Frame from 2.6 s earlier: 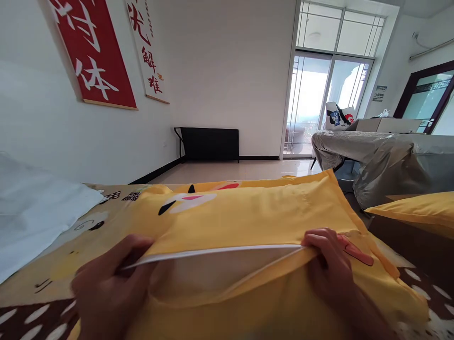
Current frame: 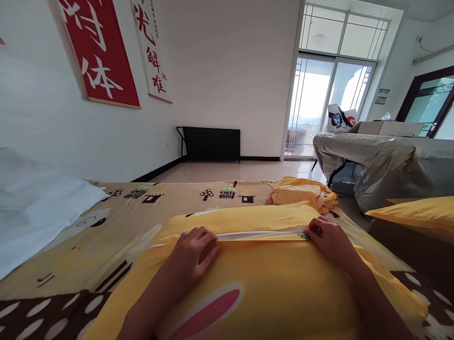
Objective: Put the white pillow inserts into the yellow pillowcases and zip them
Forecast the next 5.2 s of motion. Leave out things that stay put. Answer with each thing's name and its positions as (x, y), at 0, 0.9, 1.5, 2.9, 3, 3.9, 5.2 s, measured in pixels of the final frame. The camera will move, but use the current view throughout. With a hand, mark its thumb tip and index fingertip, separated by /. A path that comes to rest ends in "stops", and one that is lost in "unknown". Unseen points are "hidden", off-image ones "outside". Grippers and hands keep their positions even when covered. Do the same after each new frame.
left hand: (219, 246)/(217, 248) (221, 246)/(218, 253) (220, 242)/(215, 254) (201, 242)/(204, 237) (201, 242)/(203, 237) (198, 228)/(199, 230) (201, 230)/(201, 233)
right hand: (306, 229)/(311, 235) (320, 229)/(321, 236) (321, 225)/(321, 232) (317, 219)/(317, 225) stops

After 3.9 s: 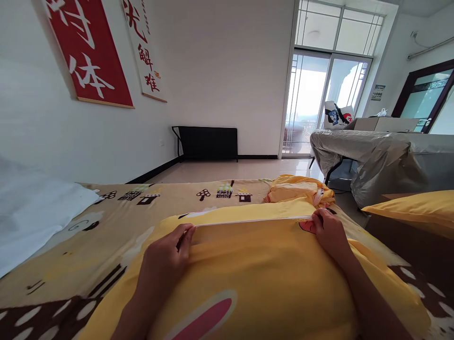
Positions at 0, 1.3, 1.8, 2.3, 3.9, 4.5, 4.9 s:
yellow rabbit-print pillowcase with pillow inside: (250, 263) (250, 263) (251, 264) (251, 263) (227, 241) (226, 247) (218, 259)
left hand: (192, 230)/(193, 232) (194, 232)/(195, 235) (196, 232)/(196, 235) (197, 231)/(196, 235) (135, 267)/(143, 263) (182, 257)/(168, 278) unknown
right hand: (314, 215)/(313, 221) (312, 216)/(311, 222) (311, 217)/(311, 223) (312, 218)/(312, 224) (340, 220)/(336, 223) (280, 249)/(274, 227) (270, 265)/(262, 274)

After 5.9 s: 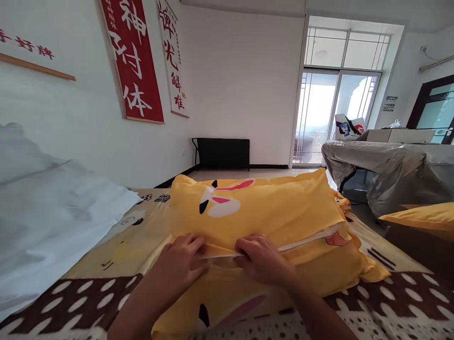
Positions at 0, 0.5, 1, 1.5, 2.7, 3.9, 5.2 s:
left hand: (207, 261)/(204, 262) (192, 253)/(184, 261) (181, 262)/(176, 273) (173, 267)/(165, 284) (186, 263)/(182, 272) (191, 258)/(179, 271) (193, 256)/(179, 263)
right hand: (240, 260)/(239, 262) (240, 256)/(244, 260) (237, 256)/(243, 262) (190, 279)/(190, 273) (186, 272)/(187, 269) (191, 266)/(188, 275) (197, 266)/(194, 270)

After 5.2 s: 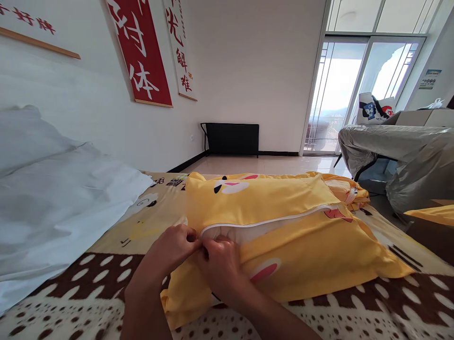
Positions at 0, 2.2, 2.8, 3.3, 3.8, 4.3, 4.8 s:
yellow rabbit-print pillowcase with pillow inside: (273, 232) (265, 238) (267, 238) (267, 238) (268, 237) (266, 240) (266, 236)
left hand: (201, 242)/(185, 249) (188, 266)/(182, 268) (194, 259)/(186, 259) (194, 267)/(183, 270) unknown
right hand: (205, 252)/(202, 255) (198, 268)/(197, 274) (198, 266)/(198, 278) (203, 266)/(202, 272) (235, 249)/(244, 256) (285, 236)/(294, 251) (287, 241)/(298, 258)

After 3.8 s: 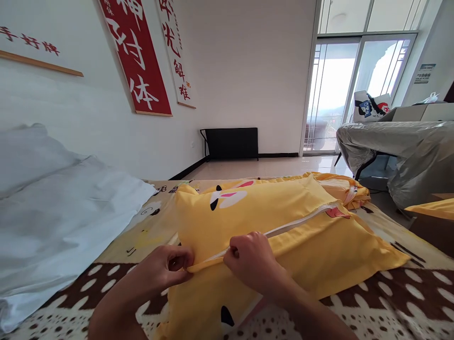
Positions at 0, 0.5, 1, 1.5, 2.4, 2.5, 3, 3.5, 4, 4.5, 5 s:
right hand: (235, 253)/(243, 259) (283, 238)/(292, 253) (285, 243)/(296, 259) (293, 239)/(304, 249) (309, 224)/(307, 230) (308, 223)/(306, 229) (316, 222)/(319, 232) (335, 213)/(336, 220) (338, 209)/(339, 214) stops

